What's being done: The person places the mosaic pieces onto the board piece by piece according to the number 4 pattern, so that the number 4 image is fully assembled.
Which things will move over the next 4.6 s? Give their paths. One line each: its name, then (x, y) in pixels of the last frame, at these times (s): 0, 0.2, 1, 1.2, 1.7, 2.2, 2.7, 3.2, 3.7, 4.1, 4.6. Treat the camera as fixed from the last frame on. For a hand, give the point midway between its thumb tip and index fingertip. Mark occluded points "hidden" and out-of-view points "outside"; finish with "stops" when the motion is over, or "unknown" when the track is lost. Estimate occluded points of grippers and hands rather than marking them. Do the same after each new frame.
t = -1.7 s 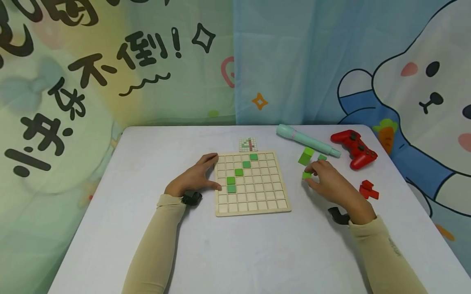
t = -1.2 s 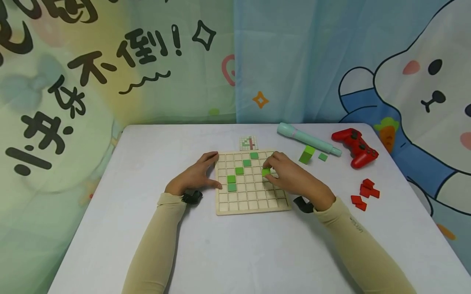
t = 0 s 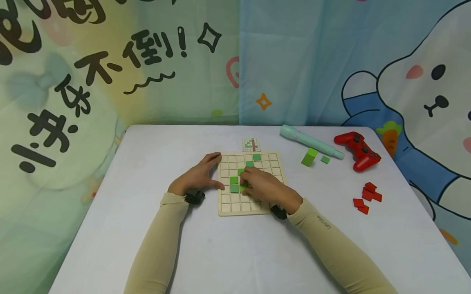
medium green square tile: (325, 159) (325, 159) (325, 159) (325, 159) (325, 159) (325, 161) (326, 162) (324, 149) (272, 174) (257, 188) (253, 188)
right hand: (247, 189) (247, 190) (339, 141) (334, 148) (331, 158) (329, 160) (328, 161) (325, 151) (276, 174) (260, 187) (257, 188)

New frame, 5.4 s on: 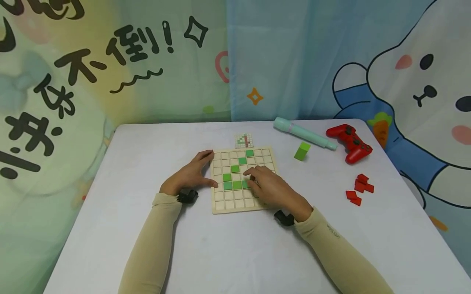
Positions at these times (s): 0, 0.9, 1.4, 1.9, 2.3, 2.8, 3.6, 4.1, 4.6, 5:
red square tile: (369, 188) (369, 188) (369, 188) (369, 188) (370, 188) (381, 191) (319, 157) (265, 153) (250, 159) (250, 160)
right hand: (251, 178) (363, 159) (377, 177) (372, 186) (374, 188) (386, 191) (324, 159) (272, 154) (256, 159) (256, 160)

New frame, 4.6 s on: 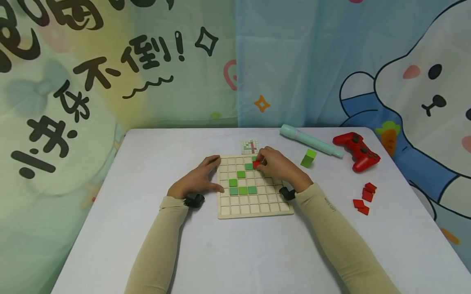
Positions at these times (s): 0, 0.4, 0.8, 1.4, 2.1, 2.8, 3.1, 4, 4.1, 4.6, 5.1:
red square tile: (358, 203) (358, 203) (358, 203) (358, 203) (358, 203) (359, 200) (359, 201) (357, 199) (357, 200) (358, 198) (330, 179)
right hand: (262, 165) (263, 166) (262, 168) (317, 166) (365, 199) (365, 205) (365, 204) (361, 201) (361, 201) (361, 200) (334, 181)

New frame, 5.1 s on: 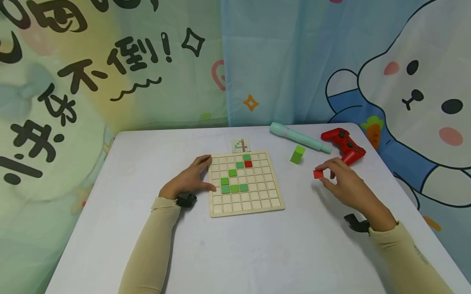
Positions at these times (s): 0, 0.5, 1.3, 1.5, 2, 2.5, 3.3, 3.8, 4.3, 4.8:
red square tile: (318, 174) (267, 165) (249, 171) stops
red square tile: (350, 200) (350, 200) (350, 200) (350, 200) (350, 200) (350, 200) (350, 200) (350, 200) (351, 199) (345, 192)
right hand: (321, 176) (272, 166) (253, 171) (253, 172) (252, 172) (275, 169) (337, 188) (355, 198) (355, 200) (348, 193)

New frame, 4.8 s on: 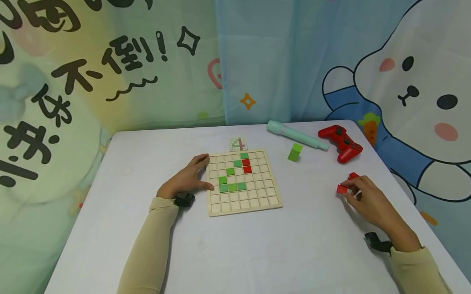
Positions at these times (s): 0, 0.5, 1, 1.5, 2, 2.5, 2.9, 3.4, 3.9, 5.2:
red square tile: (341, 189) (302, 171) (259, 175) (251, 176) stops
right hand: (345, 191) (306, 173) (264, 174) (255, 177) (253, 178) (265, 174) (320, 175) (361, 179) (355, 185) (346, 183)

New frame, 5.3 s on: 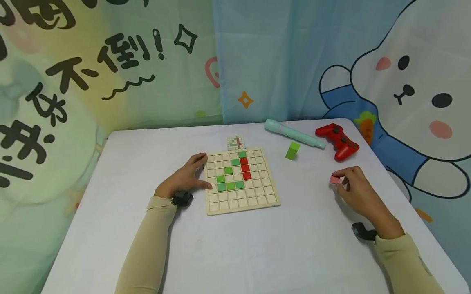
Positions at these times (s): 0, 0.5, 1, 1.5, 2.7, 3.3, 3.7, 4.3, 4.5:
red square tile: (335, 180) (284, 173) (254, 181) (249, 183) stops
right hand: (336, 180) (289, 175) (258, 182) (254, 185) (275, 174) (357, 165) (358, 169) (358, 173) (359, 173)

